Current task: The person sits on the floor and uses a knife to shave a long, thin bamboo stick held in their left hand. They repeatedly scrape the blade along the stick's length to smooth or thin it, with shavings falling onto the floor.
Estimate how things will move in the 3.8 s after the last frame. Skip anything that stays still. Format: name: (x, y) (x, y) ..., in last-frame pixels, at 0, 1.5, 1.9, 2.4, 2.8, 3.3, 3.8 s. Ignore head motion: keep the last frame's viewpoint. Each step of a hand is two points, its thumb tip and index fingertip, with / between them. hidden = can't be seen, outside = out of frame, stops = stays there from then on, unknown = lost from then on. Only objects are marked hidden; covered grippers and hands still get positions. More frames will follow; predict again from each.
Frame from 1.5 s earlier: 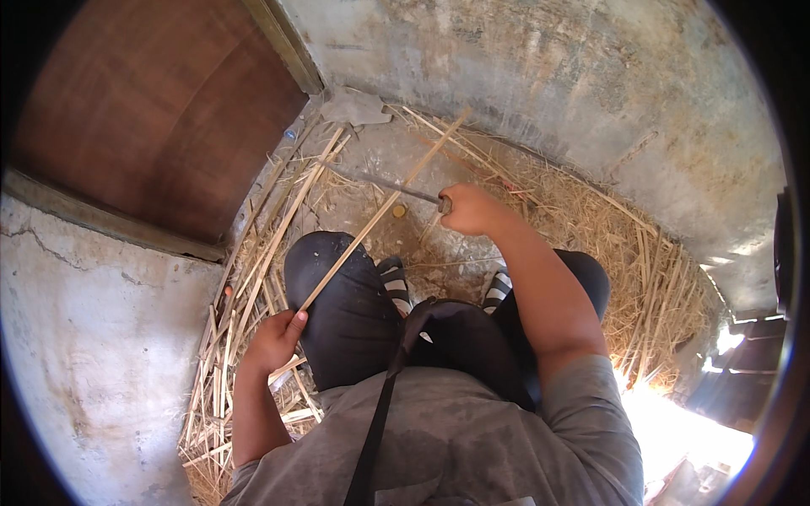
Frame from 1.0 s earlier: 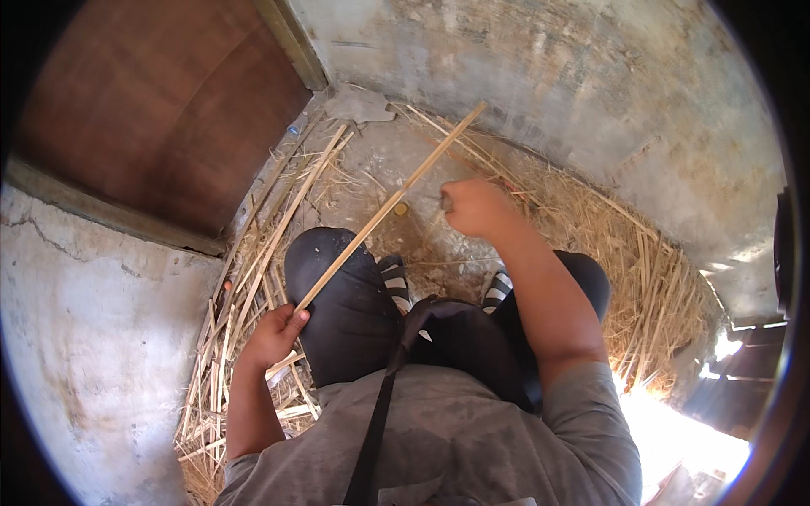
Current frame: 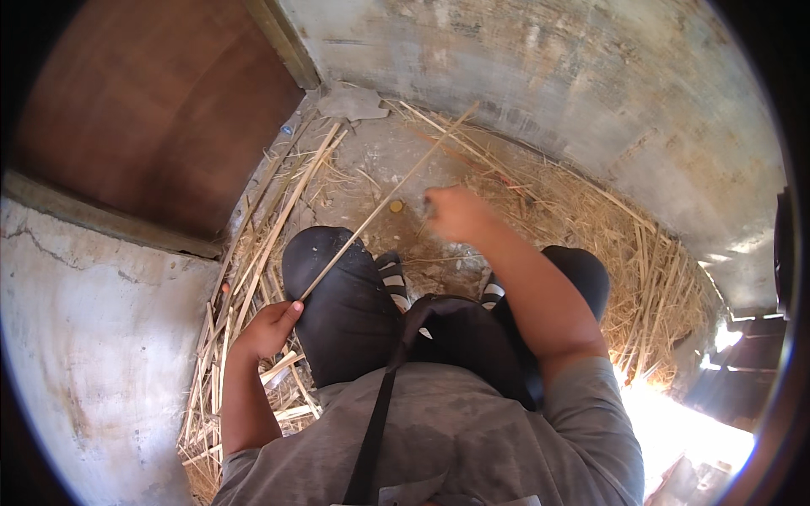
long machete knife: (399, 202) (366, 224) (375, 211) (428, 180) (386, 203) (431, 181) (428, 180)
left hand: (300, 304)/(297, 321) (273, 340)/(272, 363) (275, 338)/(271, 357) (274, 336)/(266, 353) stops
right hand: (436, 218)/(432, 201) (433, 227)/(424, 211) (446, 215)/(441, 200) (458, 206)/(452, 190) (456, 207)/(449, 192) (460, 199)/(453, 180) (458, 201)/(451, 185)

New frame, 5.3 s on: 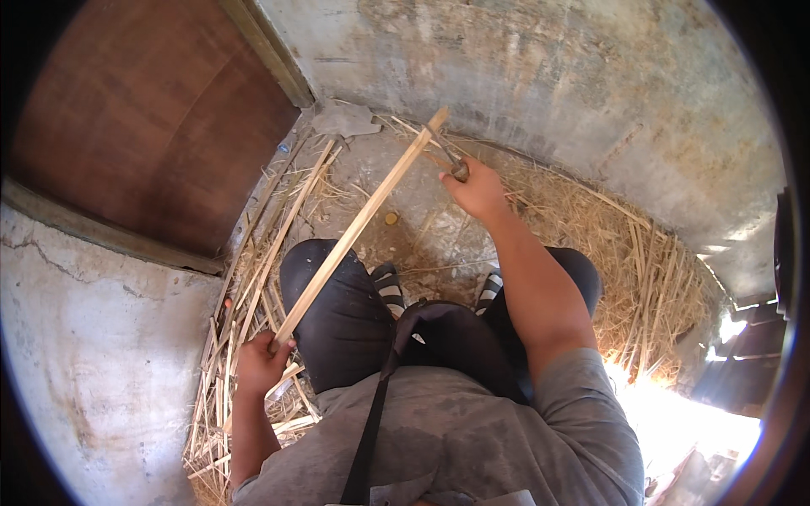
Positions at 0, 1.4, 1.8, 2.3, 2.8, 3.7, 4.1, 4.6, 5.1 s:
long machete knife: (443, 147) (418, 152) (403, 203) (405, 195) (406, 207) (367, 240) (361, 232) (354, 236) (346, 232)
thin bamboo strip: (357, 225) (347, 246) (351, 246) (352, 247) (352, 246) (355, 250) (352, 245) stops
left hand: (289, 342)/(275, 351) (291, 326)/(283, 335) (291, 329)/(285, 338) (292, 329)/(284, 339) (297, 328)/(289, 332) (302, 323)/(290, 330) (303, 318)/(292, 329) (302, 315)/(292, 326) (301, 311)/(289, 323)
right hand: (446, 179)/(460, 170) (437, 202)/(438, 186) (426, 223)/(423, 203) (431, 220)/(427, 207) (431, 225)/(425, 208) (420, 238)/(414, 220) (424, 234)/(416, 218) (418, 236)/(409, 219) (414, 238)/(406, 221)

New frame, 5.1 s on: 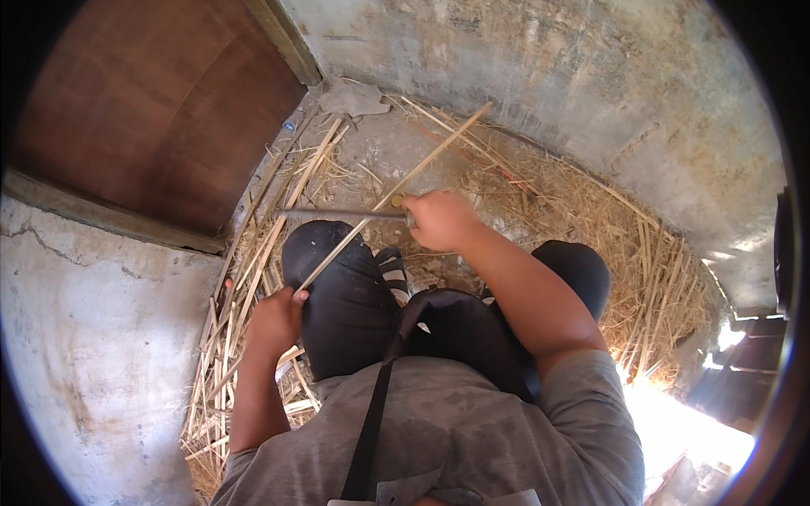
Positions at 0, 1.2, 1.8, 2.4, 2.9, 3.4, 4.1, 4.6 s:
long machete knife: (354, 213) (443, 146) (468, 148) (498, 107) (521, 146) (515, 155) (453, 109) (454, 109)
thin bamboo strip: (361, 225) (360, 221) (341, 226) (240, 226) hidden hidden hidden hidden
bamboo strip with a knot: hidden hidden (278, 363) (278, 363) (278, 363) (273, 361) (256, 212) (379, 224)
left hand: (304, 294)/(291, 306) (305, 291)/(292, 304) (271, 319)/(265, 333) (230, 292)/(214, 283) (299, 370)/(280, 357) (282, 357)/(277, 353) (263, 230)/(267, 228) (360, 253)/(356, 239)
right hand: (425, 222)/(418, 204) (458, 182)/(457, 169) (480, 167)/(486, 151) (490, 157)/(500, 154) (540, 188)/(550, 179) (532, 196)/(543, 187) (470, 174)/(485, 166) (440, 185)/(440, 177)

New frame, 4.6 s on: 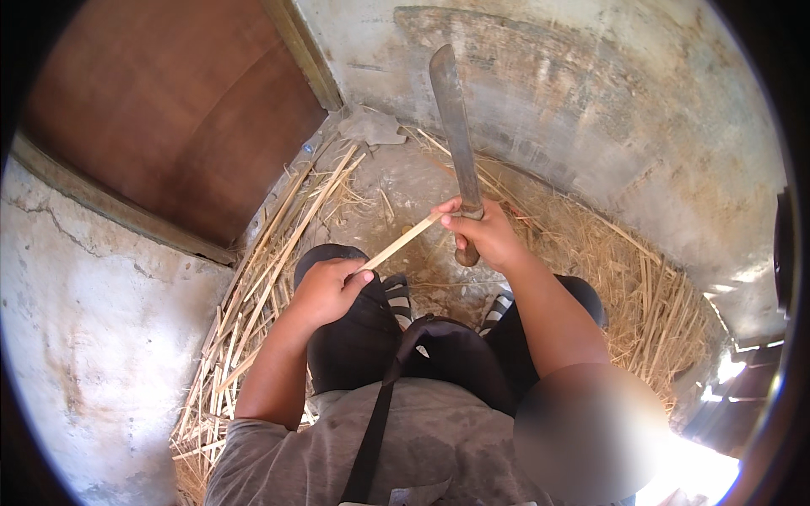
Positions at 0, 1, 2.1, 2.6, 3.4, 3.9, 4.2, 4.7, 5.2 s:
long machete knife: (461, 149) (376, 249) (374, 252) (372, 250) (384, 247) (382, 249) (366, 280) stops
bamboo strip with a knot: (386, 253) (372, 247) (372, 260) (367, 251) (375, 253) (377, 257) (376, 251) (383, 244) (396, 242)
left hand: (367, 279)/(364, 265) (314, 324)/(301, 337) (324, 322)/(313, 335) (319, 322)/(310, 335) (320, 323)/(309, 332) (319, 324)/(309, 333) (318, 326)/(308, 333) (325, 319)/(316, 327) (332, 321)/(322, 326)
right hand: (444, 220)/(445, 212) (425, 262)/(433, 246) (430, 264)/(428, 250) (431, 262)/(425, 244) (435, 259)/(436, 244) (436, 259)/(433, 245) (423, 273)/(420, 259) (427, 267)/(425, 254) (433, 260)/(428, 248)

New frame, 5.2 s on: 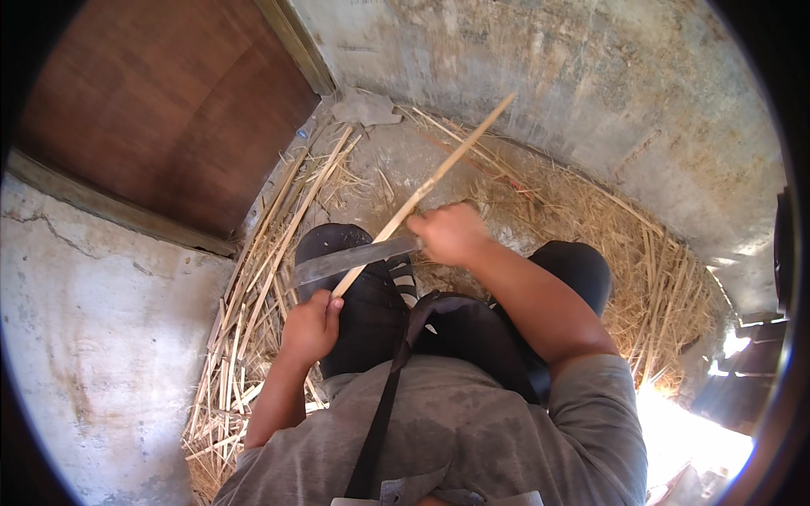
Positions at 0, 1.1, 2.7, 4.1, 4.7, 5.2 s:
long machete knife: (372, 252) (431, 189) (407, 204) (388, 200) (407, 172) (460, 122)
bamboo strip with a knot: (401, 214) (393, 208) (394, 222) (387, 208) (396, 196) (409, 207)
left hand: (339, 300)/(329, 305) (329, 308)/(322, 312) (322, 324)/(310, 333) (321, 329)/(309, 335) (317, 331)/(305, 338) (309, 340)/(298, 344)
right hand: (439, 233)/(432, 221) (454, 210)/(449, 196) (456, 226)/(451, 214) (444, 227)/(438, 216) (437, 223)/(441, 214) (442, 188)/(442, 182)

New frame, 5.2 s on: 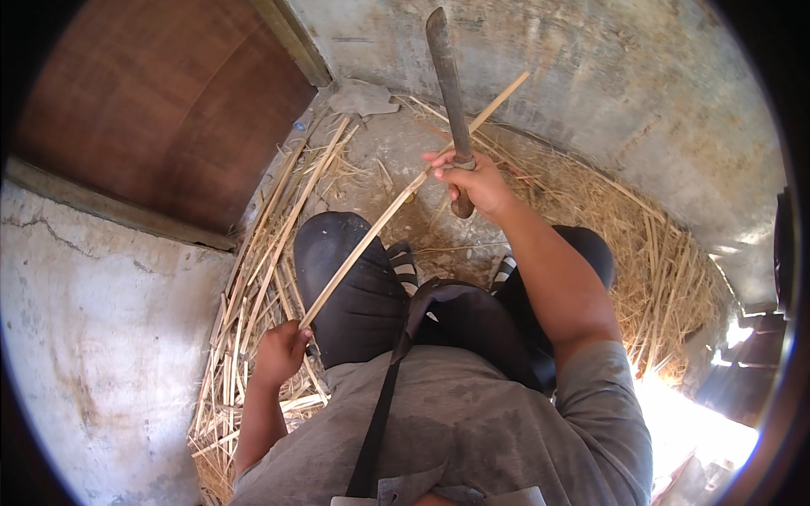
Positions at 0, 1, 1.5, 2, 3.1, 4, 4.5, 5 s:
long machete knife: (453, 108) (379, 211) (372, 236) (367, 247) (372, 224) (371, 232) (375, 201) (474, 141)
bamboo strip with a knot: (405, 195) (394, 214) (384, 210) (385, 207) (384, 209) (385, 203) (381, 199) (389, 207)
left hand: (309, 332)/(298, 336) (323, 308)/(312, 324) (319, 309)/(311, 325) (320, 306)/(311, 320) stops
right hand: (437, 174)/(437, 168) (439, 224)/(434, 209) (424, 236)/(424, 223) (430, 235)/(424, 221) (434, 212)/(430, 200) (428, 228)/(420, 217) (435, 218)/(432, 206) (487, 157)/(498, 146)

